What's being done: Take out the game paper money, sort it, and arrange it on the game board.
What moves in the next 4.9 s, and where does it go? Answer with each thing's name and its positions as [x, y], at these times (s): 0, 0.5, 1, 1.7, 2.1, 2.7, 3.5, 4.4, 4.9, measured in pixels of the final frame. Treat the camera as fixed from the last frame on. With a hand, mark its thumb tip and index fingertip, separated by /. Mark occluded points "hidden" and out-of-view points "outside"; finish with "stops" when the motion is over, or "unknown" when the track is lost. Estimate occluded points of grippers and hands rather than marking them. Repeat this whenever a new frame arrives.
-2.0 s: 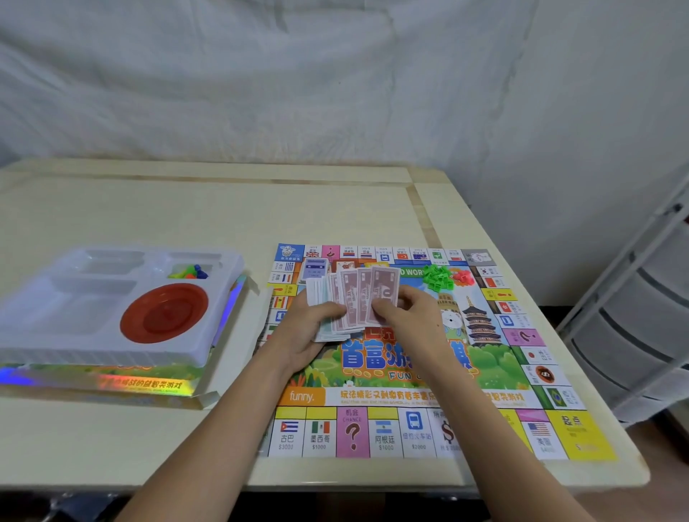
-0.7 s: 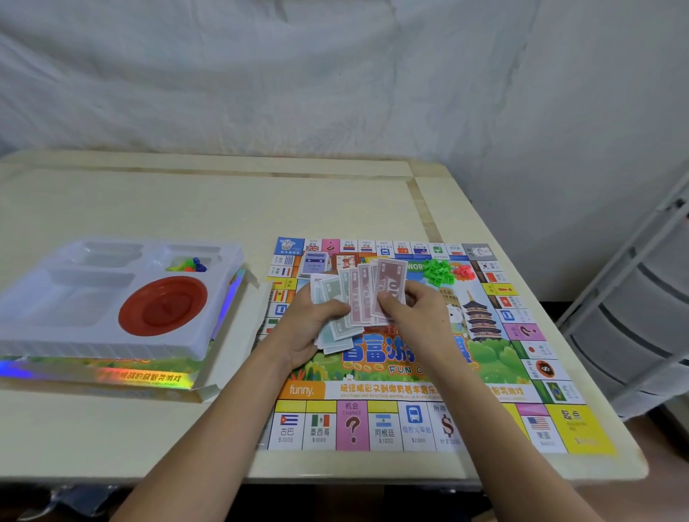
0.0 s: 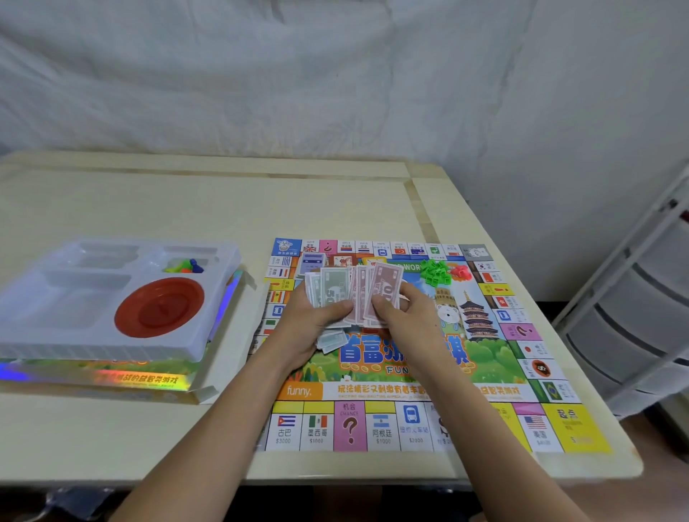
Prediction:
bundle of mixed paper money: [328, 296] [311, 285] [323, 288] [287, 242] [296, 258] [270, 223] [352, 307] [345, 296] [349, 293]
pink-brown paper money stack: [377, 293] [371, 289] [352, 314] [301, 294] [302, 296] [303, 304] [313, 310] stops
gray-green paper money stack: hidden hidden hidden hidden hidden hidden hidden [393, 289] [408, 282]
left hand: [353, 308]/[347, 280] [324, 256]/[328, 269] [346, 273]/[347, 269] [297, 267]/[294, 248] [297, 279]/[297, 263] [282, 228]/[287, 207] [362, 297]/[381, 292] [374, 310]/[369, 282] [366, 289]/[364, 275]
right hand: [375, 295]/[370, 286] [371, 291]/[362, 282] [359, 306]/[352, 296] [322, 297]/[323, 285] [321, 305]/[323, 292] [333, 290]/[319, 288] [364, 308]/[373, 302] [393, 296]/[391, 287] [406, 290]/[399, 283]

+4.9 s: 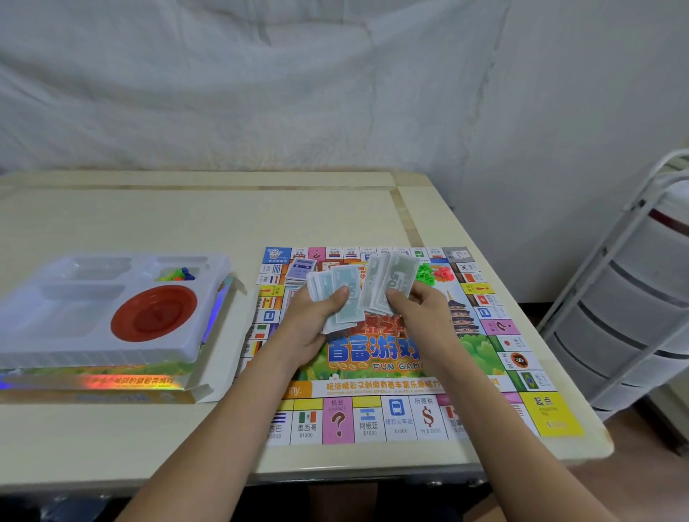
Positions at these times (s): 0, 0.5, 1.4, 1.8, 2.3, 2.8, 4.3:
bundle of mixed paper money: [336, 295] [333, 285] [342, 288] [321, 257] [325, 268] [285, 258] [334, 294]
gray-green paper money stack: [390, 282] [378, 292] [374, 310] [345, 297] [335, 302] [333, 305] hidden
left hand: [351, 291]/[350, 278] [349, 278]/[353, 286] [362, 275]/[360, 285] [336, 273]/[332, 257] [326, 280]/[327, 262] [286, 243]/[285, 227] [354, 298]/[348, 275]
right hand: [389, 290]/[382, 283] [380, 299]/[373, 295] [377, 310]/[378, 319] [355, 293]/[356, 292] [349, 299]/[354, 297] [353, 294]/[342, 291] [370, 293]/[373, 282]

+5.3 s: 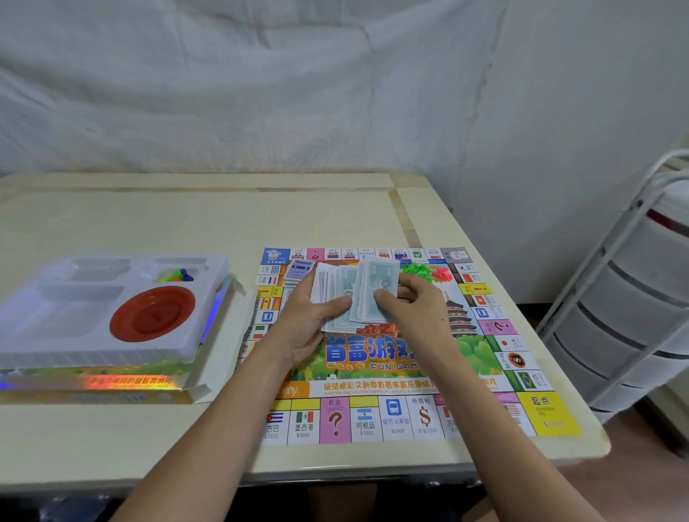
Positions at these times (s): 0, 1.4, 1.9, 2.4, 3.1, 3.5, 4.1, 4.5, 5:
bundle of mixed paper money: [335, 293] [334, 292] [328, 292] [345, 287] [357, 291] [359, 284] [346, 254] [328, 238] [310, 243]
blue-green paper money stack: [375, 290] [382, 289] [387, 287] [396, 302] [390, 320] [389, 321] [368, 297] [370, 307] [367, 308]
left hand: [354, 301]/[348, 273] [348, 299]/[340, 273] [348, 298]/[339, 273] [358, 298]/[360, 274] [374, 305]/[374, 286] [383, 297]/[370, 268] [362, 275]/[352, 257] [343, 248]/[334, 233] [324, 247]/[318, 240]
right hand: [379, 291]/[380, 277] [386, 292]/[380, 280] [391, 287]/[388, 277] [401, 305]/[397, 290] [399, 315]/[396, 318] [396, 316]/[397, 327] [377, 290]/[378, 294] [385, 309]/[385, 310] [385, 308]/[372, 306]

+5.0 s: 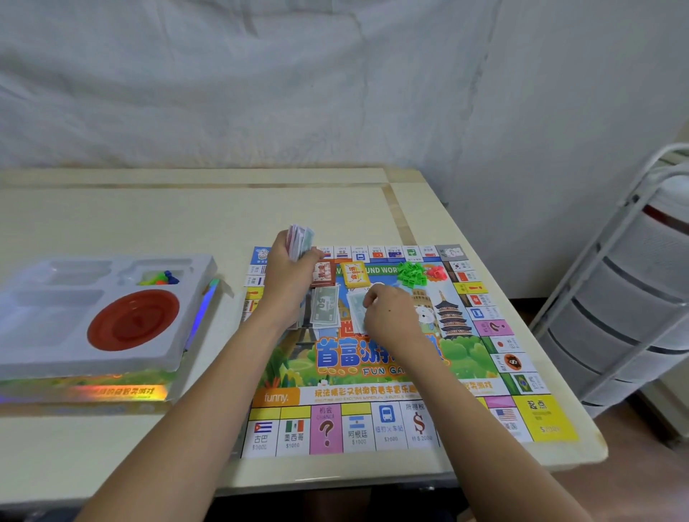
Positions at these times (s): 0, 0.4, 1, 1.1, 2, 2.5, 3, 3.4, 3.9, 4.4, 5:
bundle of mixed paper money: [299, 243] [303, 275] [305, 284] [313, 286] [334, 285] [325, 289] [331, 291] [333, 290] [374, 286] [393, 292] [333, 252]
light green paper money stack: hidden hidden hidden hidden [362, 284] [368, 289] [373, 288] [375, 289] [418, 322] [418, 329] [411, 308]
left hand: [314, 248]/[309, 240] [312, 261]/[311, 235] [306, 269]/[313, 250] [309, 272]/[323, 255] [351, 294]/[343, 266] [352, 296]/[341, 274] [348, 290]/[348, 272] [354, 298]/[341, 275] [391, 290]/[392, 284] [420, 303]/[407, 280] [356, 253]/[344, 247]
right hand: [379, 310]/[365, 307] [360, 310]/[359, 301] [353, 331]/[352, 314] [355, 316]/[350, 303] [359, 284]/[376, 266] [372, 290]/[369, 280] [373, 291]/[366, 285] [374, 290]/[365, 289] [421, 325]/[414, 313] [423, 323]/[417, 328] [421, 309]/[423, 310]

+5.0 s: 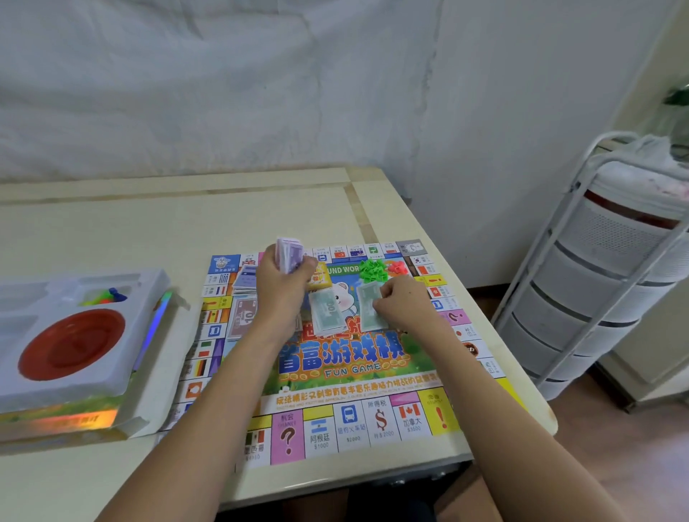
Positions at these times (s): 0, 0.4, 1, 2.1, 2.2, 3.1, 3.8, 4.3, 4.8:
bundle of mixed paper money: [289, 255] [281, 260] [299, 298] [284, 299] [283, 300] [280, 306] [329, 269] [333, 280] [316, 308]
purple paper money stack: hidden hidden [328, 292] [330, 292] [327, 293] [316, 332] [404, 301] [402, 304] [411, 304]
left hand: [312, 255]/[299, 250] [305, 263]/[295, 260] [314, 296]/[317, 276] [302, 293]/[300, 275] [301, 290]/[302, 271] [298, 307]/[299, 297] [353, 275]/[345, 274] [346, 270]/[347, 270] [328, 294]/[338, 282]
right hand: [382, 305]/[383, 307] [385, 309]/[379, 287] [322, 295]/[332, 287] [331, 294]/[331, 288] [330, 295]/[330, 288] [320, 337]/[322, 343] [413, 294]/[418, 305] [419, 298]/[412, 289] [340, 272]/[331, 270]

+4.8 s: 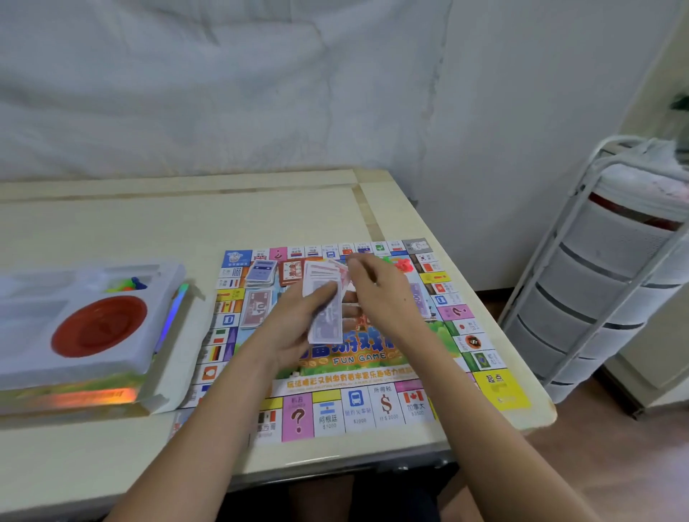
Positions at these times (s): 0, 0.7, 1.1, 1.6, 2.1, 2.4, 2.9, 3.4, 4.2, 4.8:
bundle of mixed paper money: [325, 298] [278, 303] [262, 285] [254, 287] [244, 298] [199, 288] [199, 305] [220, 303] [207, 295] [285, 290]
lavender-gray paper money stack: hidden [276, 312] [286, 294] [287, 295] [280, 301] [253, 320] [236, 347] [238, 361] [243, 368] [243, 368]
left hand: [337, 284]/[346, 274] [274, 305]/[287, 287] [268, 296]/[275, 275] [273, 296]/[270, 277] [269, 307]/[267, 289] [221, 296]/[227, 296] [220, 302]/[227, 292] [240, 320]/[230, 296] [219, 288]/[223, 291] [291, 302]/[298, 285]
right hand: [349, 264]/[340, 262] [291, 275]/[287, 259] [299, 284]/[293, 280] [296, 287]/[294, 278] [288, 293]/[287, 281] [262, 308]/[265, 296] [250, 333]/[249, 329] [265, 332]/[268, 347] [281, 298]/[275, 302] [322, 286]/[312, 284]

